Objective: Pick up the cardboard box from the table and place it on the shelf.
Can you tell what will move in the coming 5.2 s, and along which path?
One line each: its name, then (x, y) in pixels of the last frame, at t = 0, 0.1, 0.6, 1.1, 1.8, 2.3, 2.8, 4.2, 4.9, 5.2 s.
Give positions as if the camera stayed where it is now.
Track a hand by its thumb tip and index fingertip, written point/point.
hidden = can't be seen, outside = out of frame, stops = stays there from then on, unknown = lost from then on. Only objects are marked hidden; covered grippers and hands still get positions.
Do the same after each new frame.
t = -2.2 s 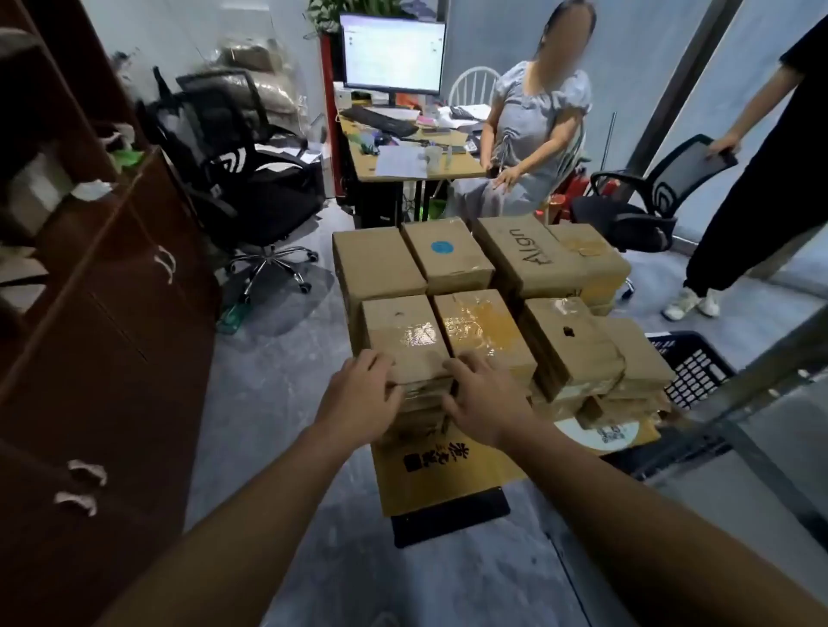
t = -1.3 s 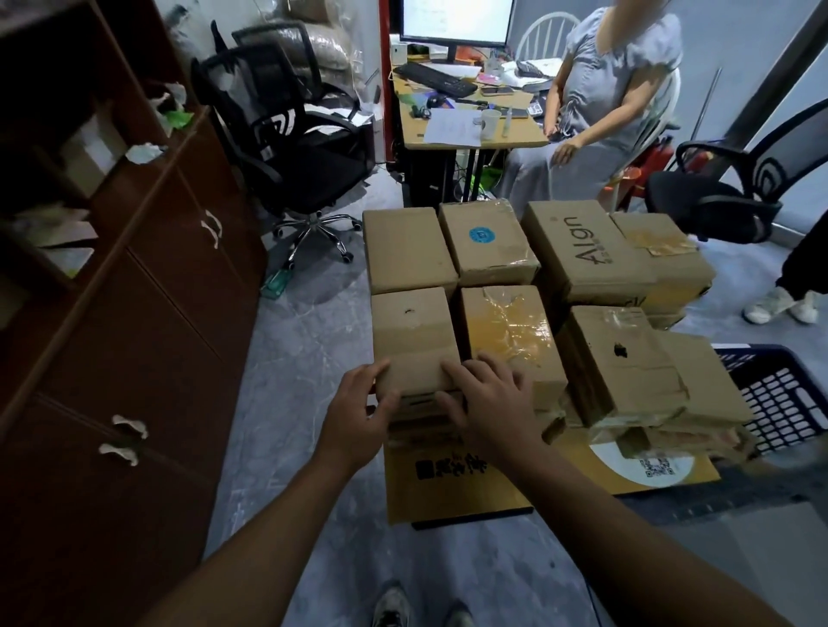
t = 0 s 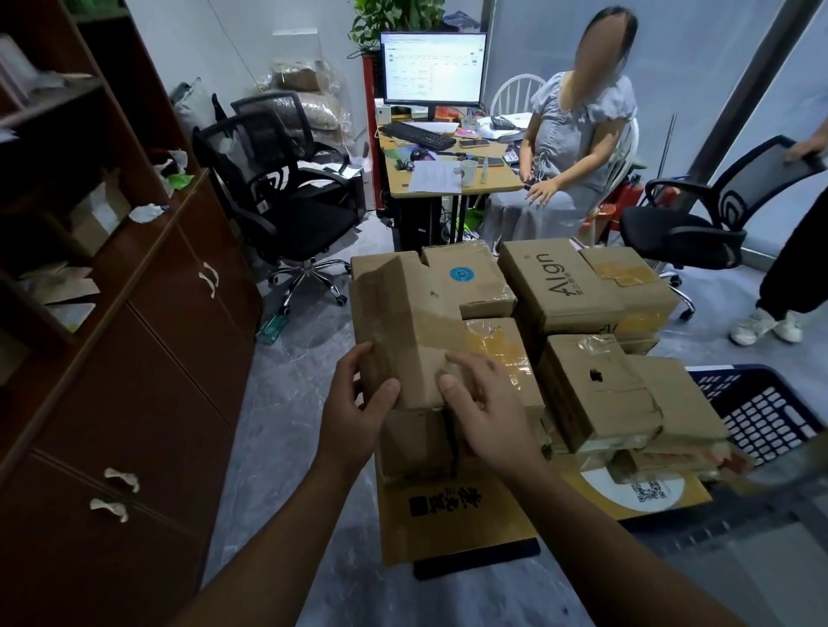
brown cardboard box with torn white label: (411, 330) (410, 332) (422, 330) (415, 336) (484, 327) (664, 381) hidden hidden hidden hidden
left hand: (395, 381)/(375, 345) (395, 383)/(377, 344) (391, 366)/(374, 342) (391, 379)/(375, 346) (447, 366)/(437, 322) (534, 353)/(546, 309) outside unknown
right hand: (443, 376)/(447, 350) (426, 373)/(439, 342) (466, 365)/(474, 334) (438, 372)/(452, 341) (493, 370)/(532, 332) (661, 440)/(736, 407) unknown

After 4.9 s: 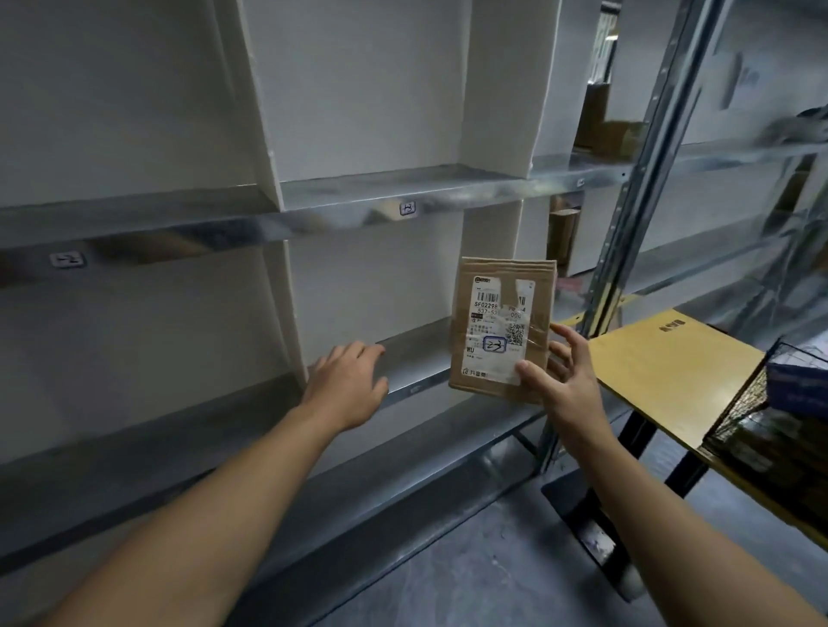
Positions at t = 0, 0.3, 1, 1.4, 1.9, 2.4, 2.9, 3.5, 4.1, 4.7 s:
brown cardboard box with torn white label: (502, 327) (484, 317) (415, 306) (396, 310) (359, 325) (351, 323) (350, 329) stops
left hand: (384, 374)/(380, 347) (387, 374)/(376, 348) (360, 362)/(349, 341) (352, 371)/(338, 353) (351, 370)/(333, 360) (351, 369)/(333, 359) (346, 377)/(330, 360) (347, 376)/(330, 360) (344, 388)/(326, 367) outside
right hand: (516, 364)/(547, 325) (497, 348)/(518, 311) (426, 331)/(441, 300) (407, 332)/(415, 304) (375, 351)/(380, 324) (363, 344)/(371, 322) (365, 356)/(371, 331) (364, 353)/(371, 329) (388, 368)/(389, 356) (245, 597)/(225, 552)

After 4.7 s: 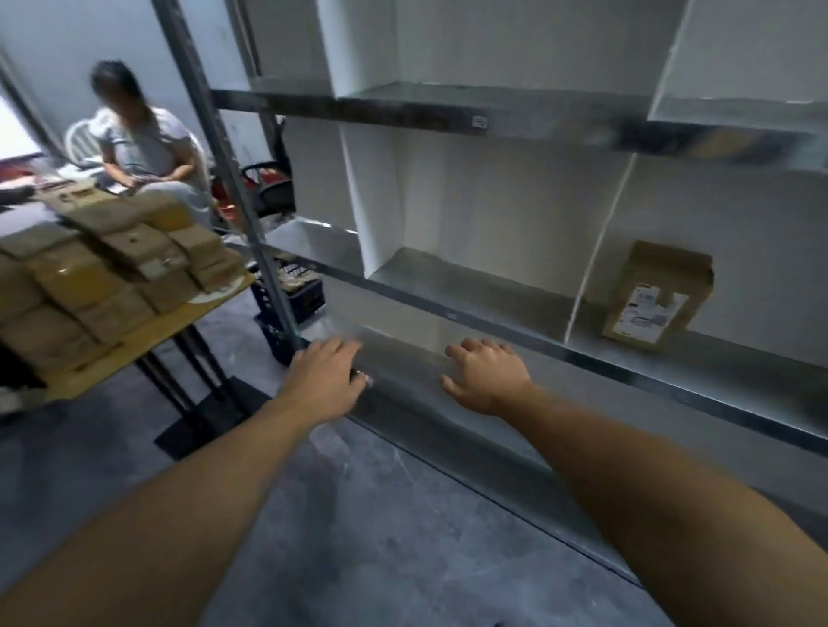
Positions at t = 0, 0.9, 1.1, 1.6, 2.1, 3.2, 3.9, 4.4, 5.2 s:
yellow-taped cardboard box: (71, 275) (71, 275) (71, 275) (71, 275) (71, 275) (63, 272) (58, 269) (64, 273) (52, 269)
left hand: (365, 370)/(361, 340) (106, 337)/(84, 322) (90, 336)/(68, 323) (32, 306)/(21, 301) (33, 274)/(28, 268) (29, 281)/(19, 275) (18, 266)/(13, 266) (36, 276)/(28, 279) (42, 277)/(18, 272)
right hand: (439, 374)/(448, 349) (191, 302)/(197, 288) (165, 302)/(168, 291) (89, 281)/(97, 273) (73, 260)/(79, 253) (83, 261)/(83, 254) (57, 257)/(62, 246) (89, 261)/(87, 254) (64, 271)/(76, 253)

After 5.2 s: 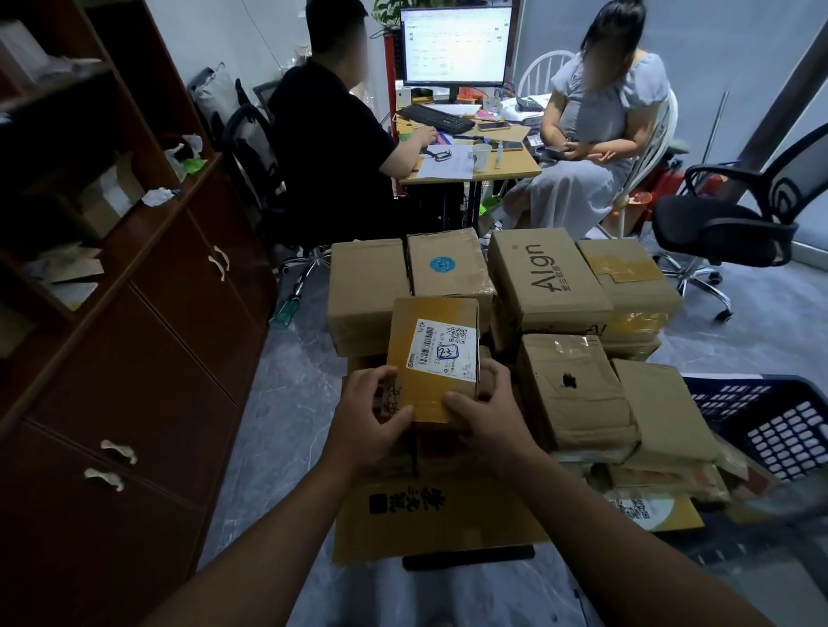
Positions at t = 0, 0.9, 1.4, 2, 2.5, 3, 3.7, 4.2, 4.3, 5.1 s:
yellow-taped cardboard box: (433, 359) (491, 391) outside hidden hidden hidden hidden hidden hidden hidden
left hand: (413, 406)/(394, 365) (374, 401)/(389, 367) (472, 600)/(511, 544) unknown
right hand: (443, 395)/(474, 358) (472, 452)/(532, 426) outside unknown

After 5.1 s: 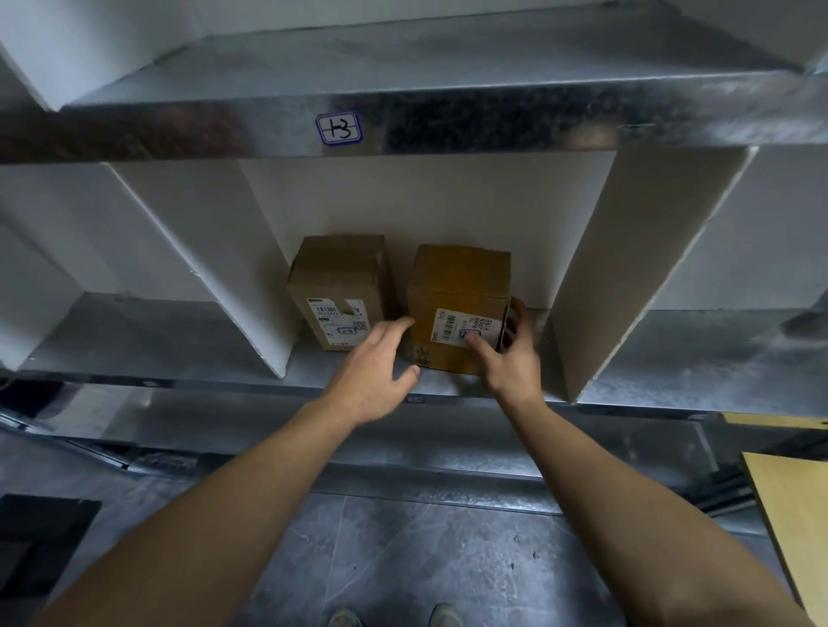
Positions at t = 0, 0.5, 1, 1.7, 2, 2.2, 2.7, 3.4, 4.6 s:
left hand: (420, 362)/(412, 311) (398, 365)/(392, 320) (379, 379)/(379, 335) outside outside outside outside outside outside
right hand: (465, 332)/(502, 298) (470, 320)/(502, 288) (486, 353)/(512, 332) (118, 512)/(144, 462) outside outside outside outside outside

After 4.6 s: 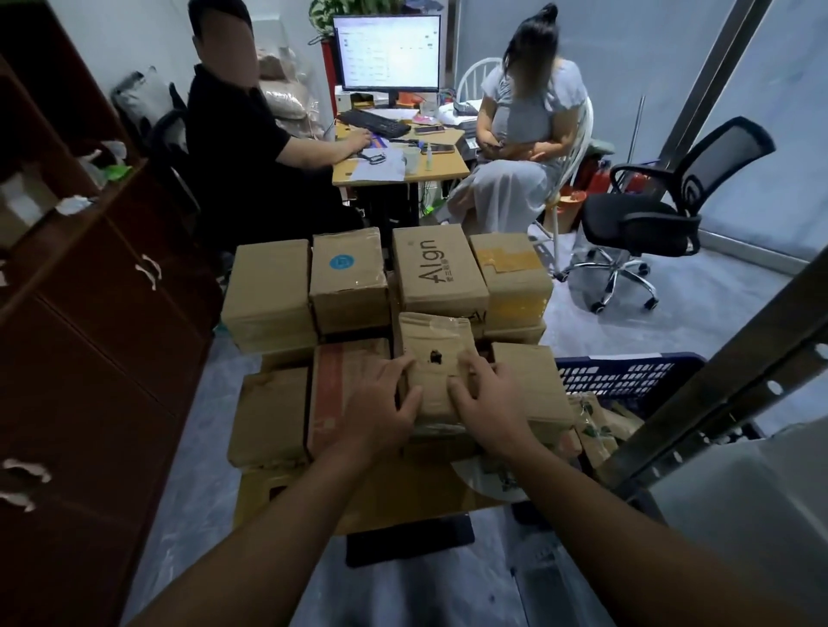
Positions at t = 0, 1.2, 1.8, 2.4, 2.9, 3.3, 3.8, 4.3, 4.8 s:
small cardboard box with black mark and scribbled label: (436, 368) (433, 377) (443, 373) (430, 377) (413, 382) (391, 372) (400, 373) (400, 373) (408, 379)
left hand: (419, 384)/(412, 353) (404, 379)/(405, 357) (412, 397)/(404, 371) (405, 402)/(394, 368) (375, 374)/(359, 345) (359, 382)/(346, 358) (365, 389)/(354, 361) (368, 385)/(356, 348) (379, 401)/(369, 365)
right hand: (450, 377)/(461, 351) (453, 377)/(457, 343) (470, 370)/(474, 361) (442, 395)/(465, 354) (445, 389)/(444, 350) (430, 356)/(439, 319) (439, 377)/(450, 358) (443, 370)/(447, 349) (425, 393)/(451, 364)

